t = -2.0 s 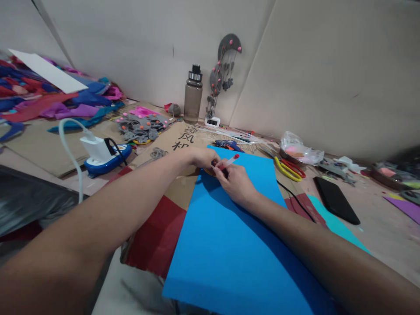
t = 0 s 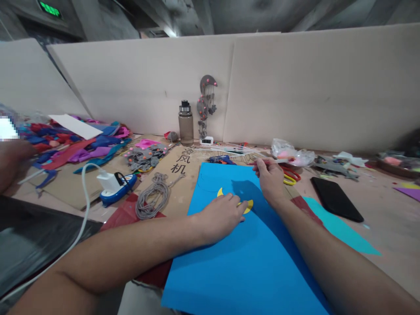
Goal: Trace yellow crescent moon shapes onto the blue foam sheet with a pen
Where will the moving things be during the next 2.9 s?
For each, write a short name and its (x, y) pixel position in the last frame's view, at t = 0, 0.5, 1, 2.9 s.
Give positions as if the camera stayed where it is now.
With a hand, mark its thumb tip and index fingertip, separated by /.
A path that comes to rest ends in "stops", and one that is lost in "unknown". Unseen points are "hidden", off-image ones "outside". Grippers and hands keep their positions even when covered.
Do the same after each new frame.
yellow crescent moon template: (241, 208) (242, 207) (241, 207) (242, 194)
white pen with red ends: (270, 163) (276, 161) (283, 160) (277, 161)
left hand: (245, 221)/(243, 208) (245, 219)/(241, 210) (245, 217)/(241, 209) (261, 222)/(253, 201)

